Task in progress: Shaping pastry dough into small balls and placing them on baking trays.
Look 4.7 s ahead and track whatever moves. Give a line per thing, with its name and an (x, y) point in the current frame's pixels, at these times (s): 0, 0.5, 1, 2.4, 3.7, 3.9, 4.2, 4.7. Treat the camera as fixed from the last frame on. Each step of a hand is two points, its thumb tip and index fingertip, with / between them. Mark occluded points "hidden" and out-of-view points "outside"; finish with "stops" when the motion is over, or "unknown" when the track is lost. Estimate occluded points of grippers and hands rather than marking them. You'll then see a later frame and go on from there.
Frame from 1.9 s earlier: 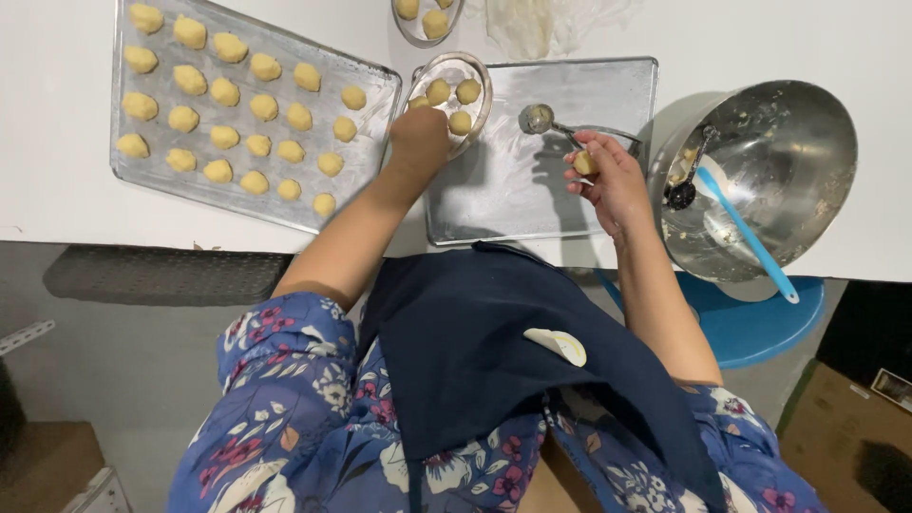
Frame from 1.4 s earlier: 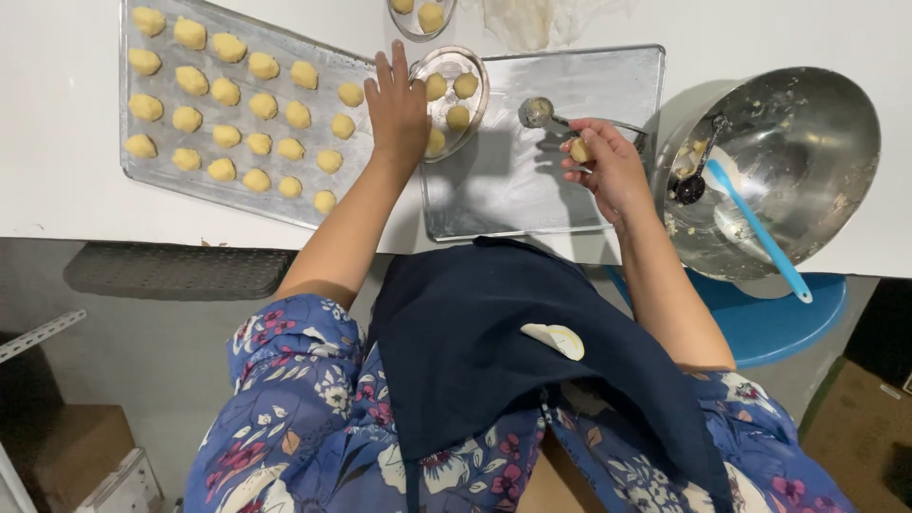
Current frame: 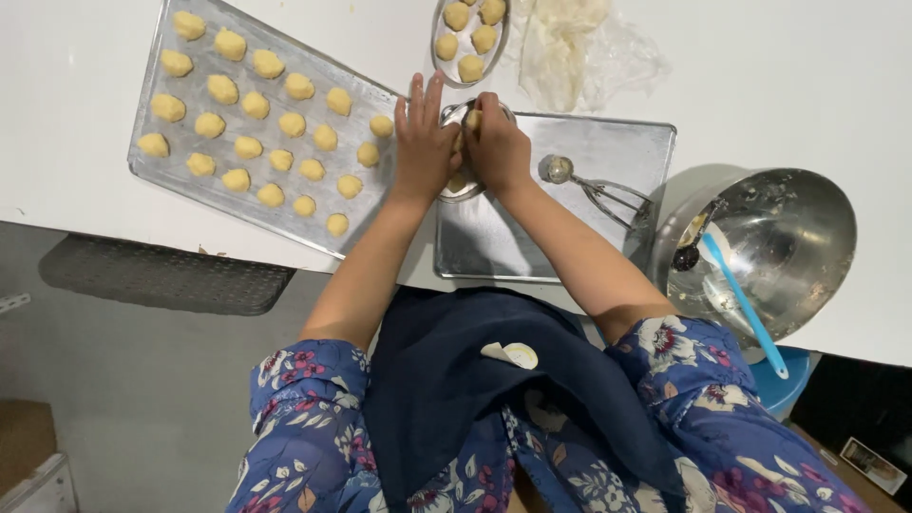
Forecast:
metal cookie scoop: (593, 187) (593, 187) (600, 192) (788, 258) (779, 276) (797, 279) (806, 280) (799, 269)
blue silicone spatula: (741, 296) (741, 296) (741, 296) (830, 292) (911, 336) (901, 330) (884, 312) (854, 301)
large steel mixing bowl: (758, 259) (758, 259) (758, 259) (835, 247) (885, 309) stops
left hand: (461, 145)/(454, 136) (469, 147)/(455, 129) (539, 150)/(557, 117) (689, 249)/(691, 220) (663, 256)/(691, 218) (676, 258)/(702, 214) (670, 256)/(704, 217) (664, 242)/(711, 204)
right hand: (471, 127)/(480, 109) (528, 142)/(529, 121) (583, 202)/(593, 185) (814, 309)/(806, 282) (850, 312)/(846, 279) (843, 299)/(854, 262) (835, 296)/(835, 264) (817, 277)/(800, 269)

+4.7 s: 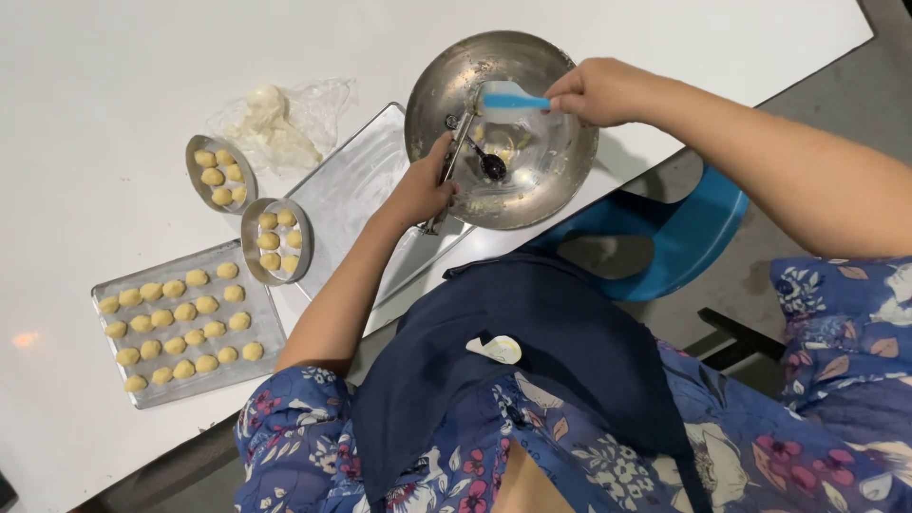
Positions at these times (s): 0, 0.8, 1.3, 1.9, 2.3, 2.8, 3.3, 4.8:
metal cookie scoop: (455, 150) (437, 136) (429, 140) (433, 141) (430, 137) (434, 143) (418, 147) (425, 145)
blue silicone spatula: (577, 103) (585, 128) (572, 150) (551, 157) (551, 157) (533, 158) (551, 126) (524, 145)
left hand: (449, 189)/(450, 133) (438, 168)/(429, 127) (447, 171)/(435, 136) (433, 173)/(427, 135) (428, 172)/(422, 133) (425, 175)/(417, 125) (415, 176)/(400, 156) (405, 146)/(408, 147)
right hand: (559, 105)/(551, 108) (577, 130)/(564, 119) (562, 145)/(562, 147) (462, 84)/(444, 101) (482, 84)/(461, 94) (520, 149)/(520, 131) (546, 147)/(551, 149) (532, 159)/(537, 168)

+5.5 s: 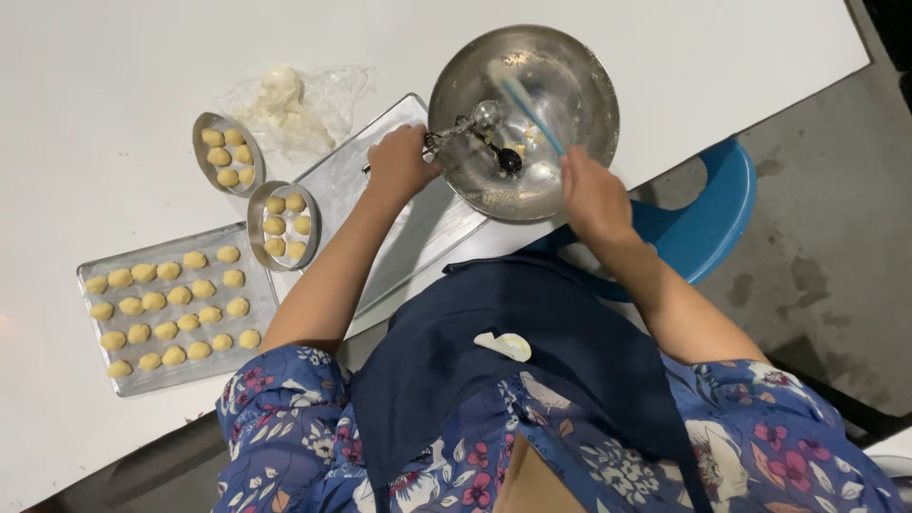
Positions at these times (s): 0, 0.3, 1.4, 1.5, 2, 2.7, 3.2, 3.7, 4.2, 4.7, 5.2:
metal cookie scoop: (439, 138) (443, 150) (440, 155) (439, 159) (385, 188) (353, 168) stops
blue silicone spatula: (557, 147) (553, 155) (545, 147) (550, 154) (609, 127) (590, 142) (586, 120) (567, 141) (554, 130) (542, 139) (527, 143)
black measuring spoon: (499, 151) (499, 151) (499, 151) (499, 151) (499, 151) (481, 148) (467, 115) (453, 117) (456, 118) (458, 108) (460, 97)
left hand: (439, 170)/(423, 150) (446, 180)/(433, 174) (446, 174)/(450, 181) (443, 175)/(451, 183) (375, 201)/(370, 190) (460, 126)/(457, 121) (439, 127)/(437, 126) (432, 135)/(430, 132) (437, 129)/(434, 135) stops
right hand: (561, 166)/(565, 173) (559, 169)/(565, 172) (554, 162)/(552, 160) (555, 165)/(555, 161) (622, 136)/(618, 130) (597, 148)/(588, 137) (591, 128)/(581, 118) (556, 144)/(551, 136) (564, 136)/(553, 123) (554, 153)/(544, 136) (547, 162)/(533, 136)

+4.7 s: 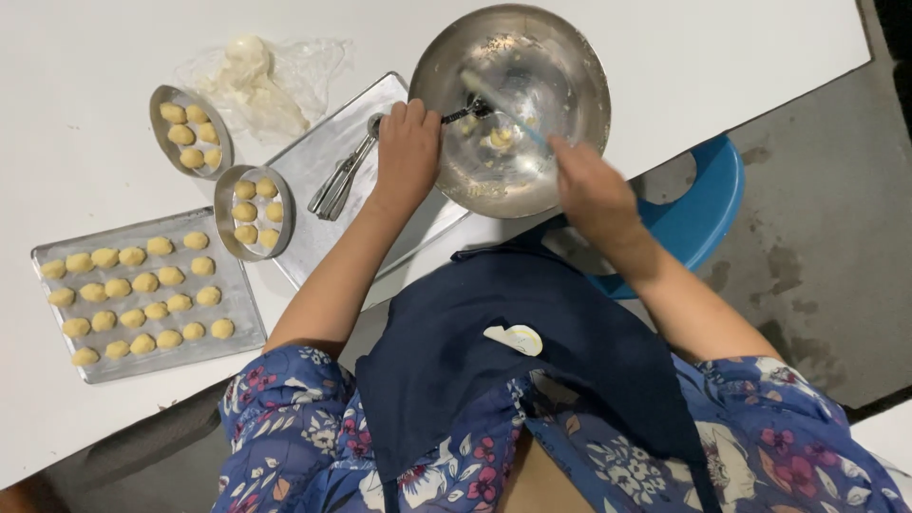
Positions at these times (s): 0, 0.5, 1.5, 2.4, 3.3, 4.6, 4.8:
blue silicone spatula: (547, 145) (531, 148) (548, 149) (557, 34) (589, 113) (537, 138) (535, 78)
black measuring spoon: (465, 111) (470, 96) (440, 114) (333, 162) stops
large steel mixing bowl: (509, 111) (509, 111) (509, 111) (495, 118) (514, 108) (525, 131) (526, 126)
left hand: (444, 128)/(434, 129) (441, 124)/(430, 131) (412, 143)/(427, 156) (415, 157)/(409, 130) (444, 166)/(414, 121) (439, 187)/(425, 124) (440, 188)/(424, 122)
right hand: (559, 161)/(550, 142) (551, 169)/(538, 141) (564, 167)/(555, 140) (621, 56)/(628, 63) (607, 119)/(595, 115) (529, 141)/(511, 146) (546, 101)/(511, 82)

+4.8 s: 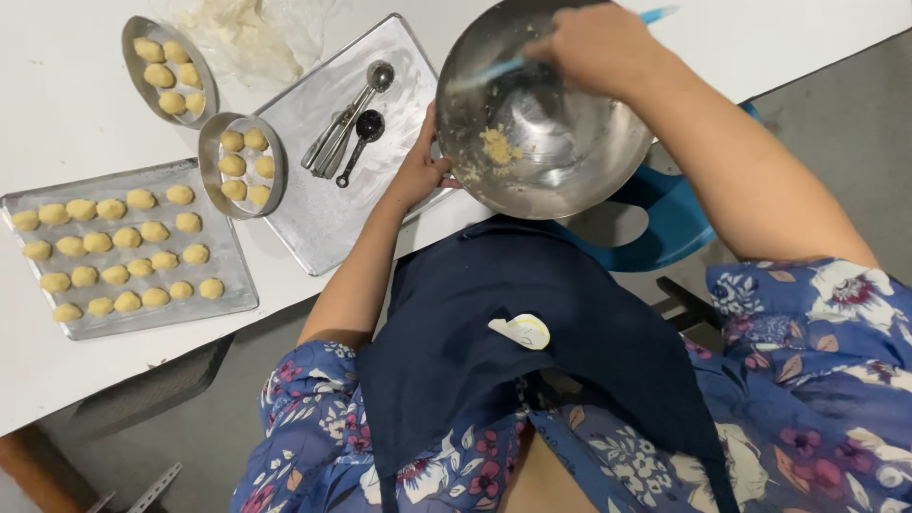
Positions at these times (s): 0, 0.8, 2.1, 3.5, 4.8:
blue silicone spatula: (556, 50) (572, 131) (566, 149) (553, 82) (537, 158)
large steel mixing bowl: (546, 104) (541, 103) (529, 103) (524, 94) (534, 101)
crumbly lump of dough scraps: (497, 147) (493, 159) (484, 165) (483, 149) (470, 168)
left hand: (449, 170)/(433, 97) (445, 162)/(427, 91) (437, 162)/(416, 95) (440, 163)/(413, 101) (452, 164)/(428, 105)
right hand: (568, 76)/(529, 54) (573, 123)/(557, 126) (575, 142)/(553, 140) (568, 87)/(552, 65) (483, 168)/(473, 156)

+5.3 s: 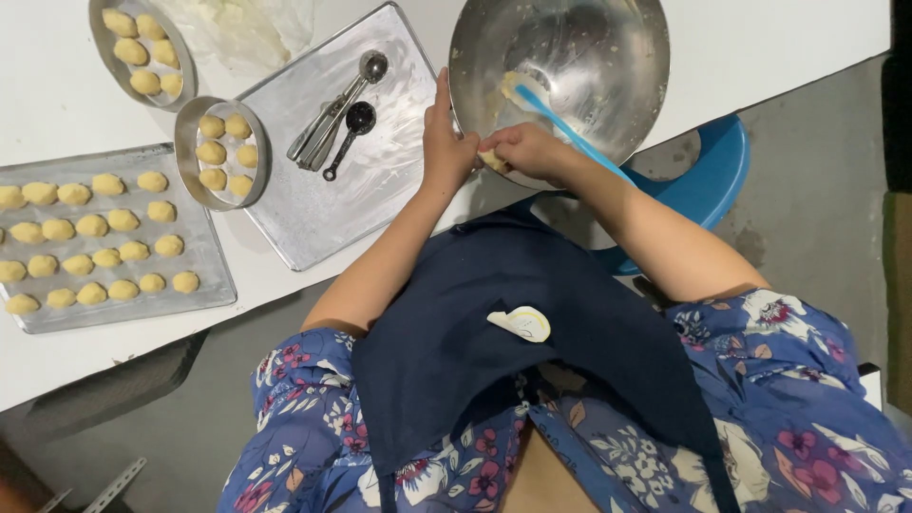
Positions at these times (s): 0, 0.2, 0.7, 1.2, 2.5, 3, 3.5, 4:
blue silicone spatula: (574, 138) (574, 138) (574, 138) (574, 138) (577, 119) (591, 120) (615, 104) (612, 109)
crumbly lump of dough scraps: (493, 160) (497, 158) (524, 93) (501, 91) (440, 110) (476, 98) (486, 103) (496, 68)
left hand: (463, 143)/(441, 71) (466, 141)/(440, 68) (492, 74)/(500, 47) (479, 34)/(492, 68) (423, 65)/(445, 92) (463, 41)/(497, 67) (500, 63)/(500, 93) (529, 42)/(517, 55)
right hand: (503, 156)/(481, 156) (507, 152)/(488, 154) (550, 102)/(525, 79) (585, 85)/(569, 55) (567, 122)/(556, 121) (589, 127)/(567, 105) (611, 105)/(588, 93) (615, 126)/(608, 97)

